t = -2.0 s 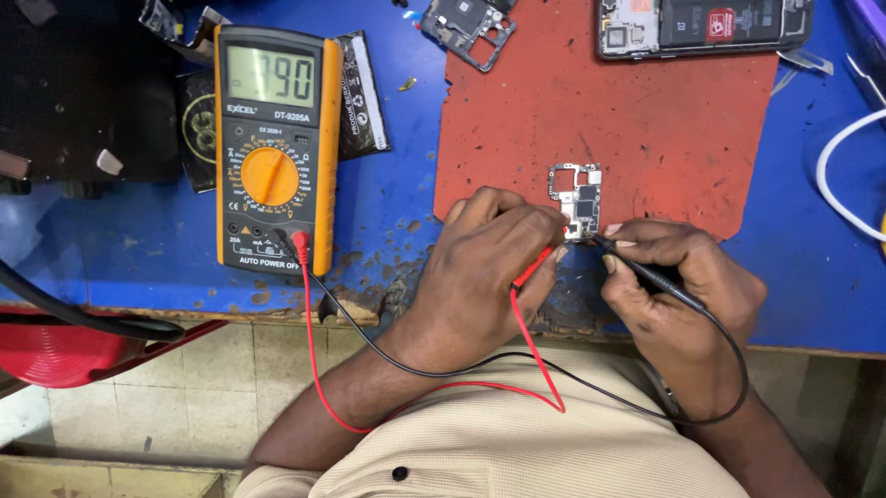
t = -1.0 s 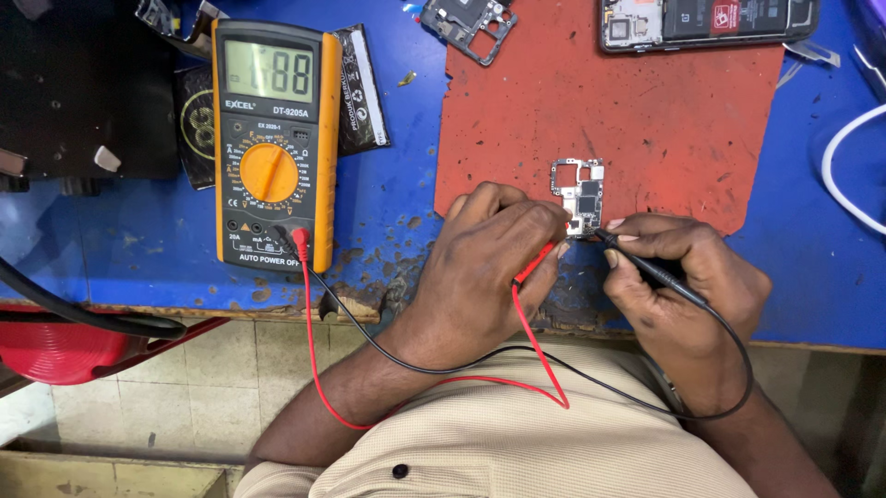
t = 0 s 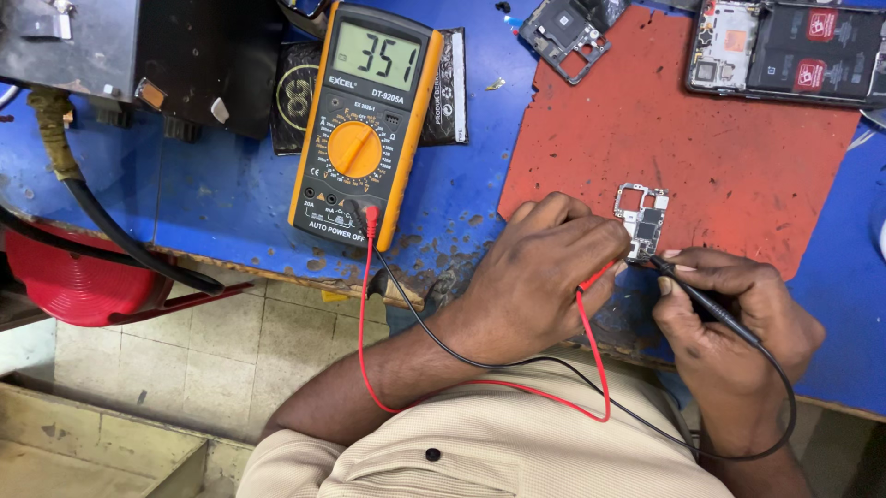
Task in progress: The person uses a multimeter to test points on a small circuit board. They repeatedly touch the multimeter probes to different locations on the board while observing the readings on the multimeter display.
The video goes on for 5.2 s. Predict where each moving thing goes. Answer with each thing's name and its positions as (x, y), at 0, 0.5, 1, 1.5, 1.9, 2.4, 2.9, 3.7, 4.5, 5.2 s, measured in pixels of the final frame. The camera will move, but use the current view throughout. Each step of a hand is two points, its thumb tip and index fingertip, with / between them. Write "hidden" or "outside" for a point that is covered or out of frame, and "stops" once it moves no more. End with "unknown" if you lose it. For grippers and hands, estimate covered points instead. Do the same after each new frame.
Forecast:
right hand: (667, 276)/(696, 286) (683, 280)/(715, 285) (672, 274)/(701, 278) (670, 272)/(698, 276) (674, 273)/(701, 278) (674, 275)/(704, 276) (674, 276)/(700, 275) (670, 279)/(696, 275) (668, 276)/(694, 273) (679, 275)/(703, 264)

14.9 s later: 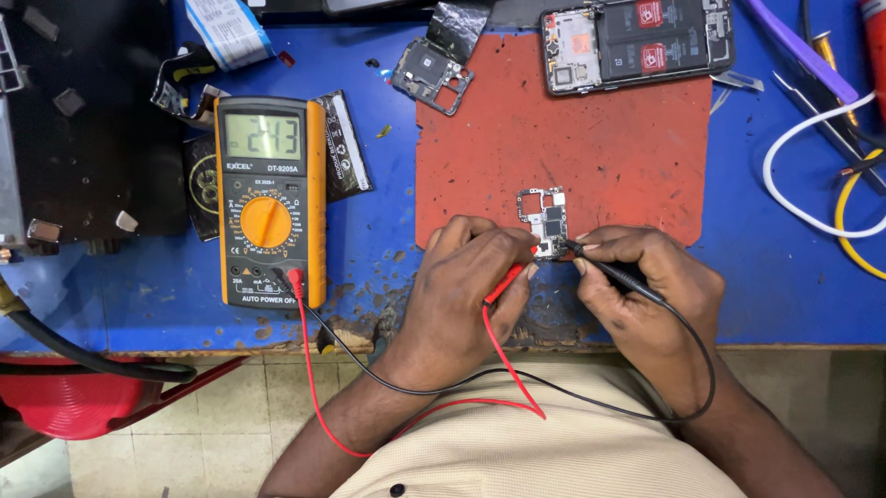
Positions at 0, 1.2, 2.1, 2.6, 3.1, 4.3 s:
black multimeter probe: (617, 274) (615, 276) (613, 277) (614, 276) (621, 276) (632, 261)
right hand: (581, 260)/(597, 248) (581, 263)/(592, 249) (579, 264)/(593, 252) (582, 263)/(598, 254) (587, 262)/(607, 252) (600, 248)/(611, 235)

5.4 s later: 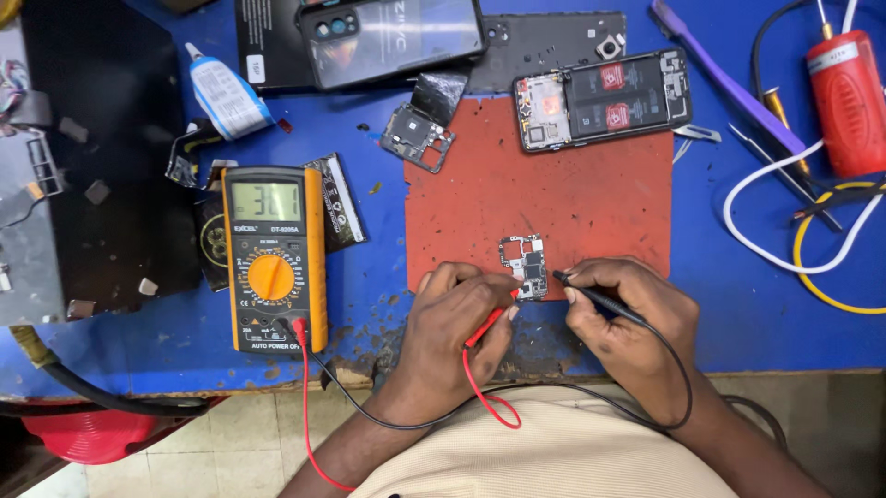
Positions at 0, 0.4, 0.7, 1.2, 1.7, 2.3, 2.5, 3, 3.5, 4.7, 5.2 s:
black multimeter probe: (601, 299) (602, 302) (603, 303) (598, 304) (595, 304) (598, 305) (598, 304) (602, 307) (589, 318) stops
right hand: (574, 286)/(582, 274) (575, 291)/(583, 279) (573, 292)/(581, 279) (567, 290)/(583, 283) (565, 292)/(584, 287) (568, 292)/(587, 287) (570, 292)/(588, 287) (572, 295)/(589, 289) (559, 298)/(577, 290) stops

